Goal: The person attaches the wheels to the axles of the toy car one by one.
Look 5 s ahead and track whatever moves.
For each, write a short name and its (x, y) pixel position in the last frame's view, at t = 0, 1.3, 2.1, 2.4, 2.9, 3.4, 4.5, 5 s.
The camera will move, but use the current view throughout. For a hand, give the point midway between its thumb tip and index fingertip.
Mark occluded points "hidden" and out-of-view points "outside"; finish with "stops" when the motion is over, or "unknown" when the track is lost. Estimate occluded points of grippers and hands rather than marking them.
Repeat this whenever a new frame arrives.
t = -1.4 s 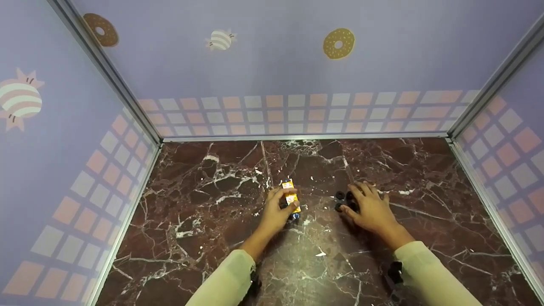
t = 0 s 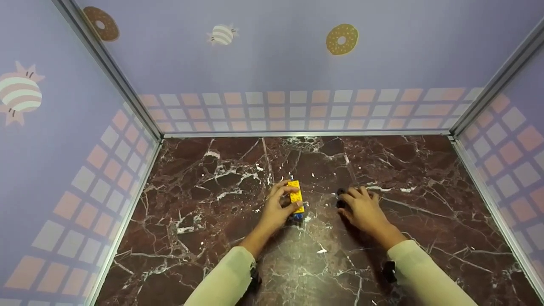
small black toy wheel: (340, 203) (340, 202) (334, 195) (329, 193) (319, 190) (312, 190) stops
right hand: (336, 200) (336, 198) (330, 192) (325, 189) (314, 187) (309, 186) stops

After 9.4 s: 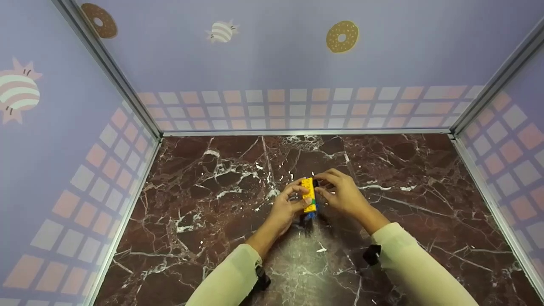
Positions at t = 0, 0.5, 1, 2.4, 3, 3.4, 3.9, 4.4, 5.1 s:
small black toy wheel: hidden hidden hidden (352, 202) (352, 202) (349, 200) (343, 199) (334, 197) (324, 199)
right hand: (312, 180) (318, 184) (330, 193) (346, 199) (347, 199) (343, 197) (337, 195) (328, 194) (318, 197)

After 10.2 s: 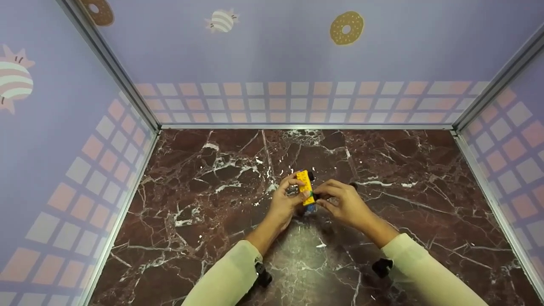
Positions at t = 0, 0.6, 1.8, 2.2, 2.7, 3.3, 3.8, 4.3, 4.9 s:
yellow toy brick car: (306, 190) (306, 191) (306, 192) (307, 193) (311, 196) (315, 201) stops
small black toy wheel: (311, 176) (311, 177) (311, 178) (312, 178) (317, 181) (326, 185) stops
small black toy wheel: (316, 196) (316, 197) (317, 199) (317, 200) (321, 205) (324, 211) (325, 212) (324, 212) (321, 210)
right hand: (312, 195) (312, 195) (312, 186) (313, 181) (310, 174) stops

